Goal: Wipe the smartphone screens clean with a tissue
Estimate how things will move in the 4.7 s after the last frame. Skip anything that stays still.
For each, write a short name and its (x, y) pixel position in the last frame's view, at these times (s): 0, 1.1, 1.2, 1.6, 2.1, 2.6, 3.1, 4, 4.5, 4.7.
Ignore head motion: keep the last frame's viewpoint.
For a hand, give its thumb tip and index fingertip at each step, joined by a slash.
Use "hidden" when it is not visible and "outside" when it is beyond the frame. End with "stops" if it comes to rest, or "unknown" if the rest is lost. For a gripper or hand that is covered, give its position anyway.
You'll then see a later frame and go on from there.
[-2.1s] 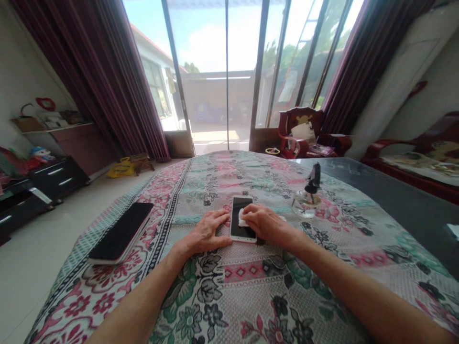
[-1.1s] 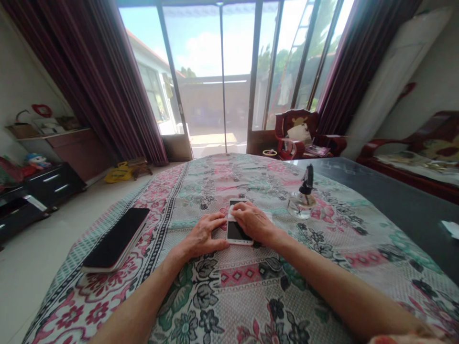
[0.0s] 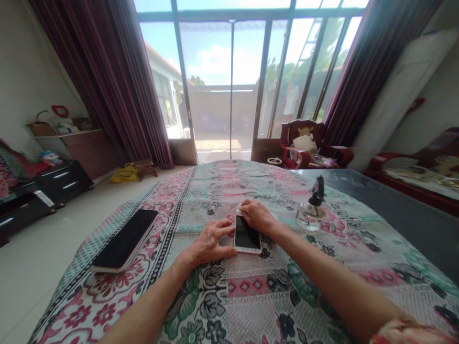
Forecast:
crumpled white tissue: (240, 207) (248, 222) (252, 225) (238, 210) (244, 217) (244, 224) (249, 211) (241, 224) (239, 213) (241, 231)
right hand: (242, 211)/(242, 218) (252, 224)/(247, 229) (254, 227)/(250, 232) (241, 213)/(236, 216) (245, 221)/(243, 222) (252, 226)/(246, 230) (253, 209)/(249, 211) (242, 226)/(240, 231) (240, 215)/(239, 220) (242, 234)/(238, 239)

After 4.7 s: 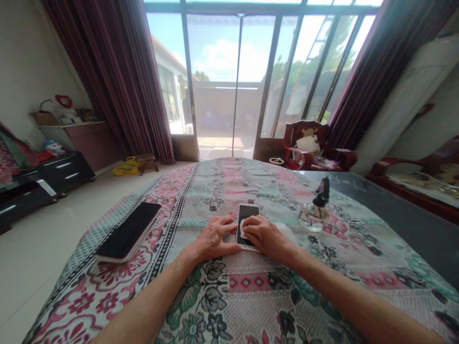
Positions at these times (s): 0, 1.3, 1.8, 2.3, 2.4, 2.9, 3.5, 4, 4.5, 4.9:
crumpled white tissue: (244, 228) (250, 211) (242, 219) (241, 216) (247, 213) (249, 212) (251, 211) (243, 206) (244, 216) (250, 208)
right hand: (244, 231)/(240, 235) (250, 212)/(248, 215) (244, 222)/(241, 227) (244, 218)/(241, 222) (248, 215)/(246, 220) (250, 213)/(246, 218) (252, 212)/(249, 217) (244, 208)/(242, 215) (246, 219)/(243, 225) (251, 209)/(248, 213)

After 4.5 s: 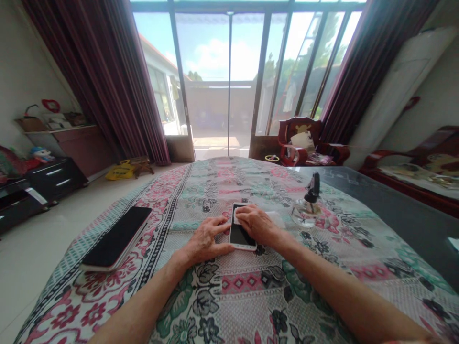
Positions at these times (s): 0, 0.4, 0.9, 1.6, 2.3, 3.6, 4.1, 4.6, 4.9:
crumpled white tissue: (237, 215) (243, 207) (239, 229) (234, 230) (235, 208) (244, 221) (244, 205) (246, 234) (243, 211)
right hand: (239, 219)/(236, 224) (244, 208)/(241, 212) (242, 231)/(236, 236) (237, 234)/(231, 237) (236, 210)/(233, 215) (244, 223)/(239, 224) (246, 206)/(241, 208) (248, 236)/(240, 236) (244, 213)/(239, 214)

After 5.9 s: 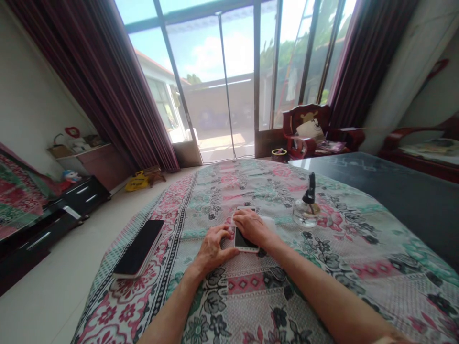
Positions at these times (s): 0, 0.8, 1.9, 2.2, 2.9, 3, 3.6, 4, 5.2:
crumpled white tissue: (235, 217) (248, 210) hidden hidden hidden (275, 235) stops
white tissue sheet: (268, 223) (268, 223) (240, 228) (243, 231) (229, 230) (228, 228) (230, 224) (225, 226) (249, 211)
left hand: (236, 250)/(232, 237) (242, 246)/(233, 229) (237, 245)/(228, 225) stops
right hand: (235, 221)/(234, 226) (251, 208)/(250, 209) (240, 213)/(239, 218) (241, 213)/(240, 215) (237, 224)/(236, 226) (236, 224)/(236, 228) (237, 220)/(239, 226) (233, 220)/(234, 224) (252, 208)/(251, 212)

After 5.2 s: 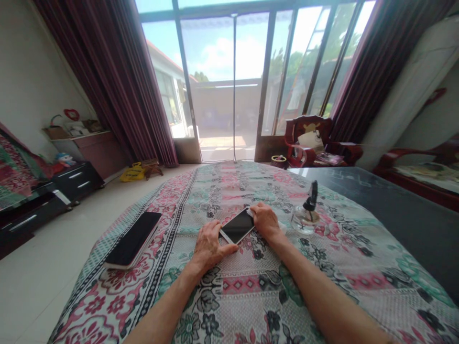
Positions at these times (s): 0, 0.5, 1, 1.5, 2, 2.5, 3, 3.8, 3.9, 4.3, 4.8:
white tissue sheet: (250, 212) (227, 231) (240, 228) (251, 213) (226, 223) (249, 210) (238, 217) (238, 214) (245, 209) (250, 205) (257, 211)
right hand: (252, 210)/(250, 213) (230, 232)/(229, 235) (244, 229)/(243, 233) (254, 212)/(252, 216) (232, 226)/(229, 227) (252, 213)/(247, 215) (241, 219)/(238, 222) (239, 214)/(238, 218) (247, 208)/(245, 213) (251, 204)/(248, 204) (258, 207)/(255, 210)

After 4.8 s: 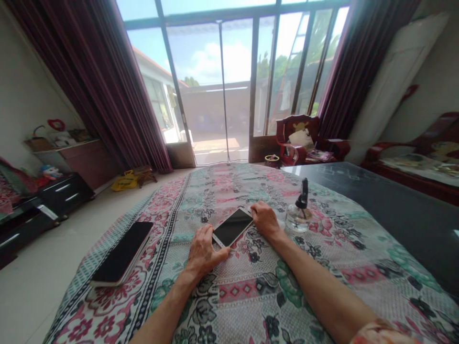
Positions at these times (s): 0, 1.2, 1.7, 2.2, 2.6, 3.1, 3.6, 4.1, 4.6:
white tissue sheet: (252, 212) (227, 237) (234, 219) (252, 213) (244, 214) (242, 216) (243, 216) (232, 222) (230, 221)
left hand: (225, 246)/(218, 230) (226, 247)/(218, 231) (226, 248)/(217, 232) (224, 245)/(215, 230) (213, 251)/(213, 229) (215, 254)/(213, 231) (216, 254)/(213, 230) (221, 255)/(216, 233) (226, 257)/(216, 233)
right hand: (252, 209)/(249, 212) (234, 238)/(230, 240) (239, 219)/(236, 221) (253, 210)/(250, 211) (247, 210)/(243, 211) (246, 212)/(243, 214) (245, 213)/(242, 215) (235, 222)/(232, 220) (231, 220)/(229, 222)

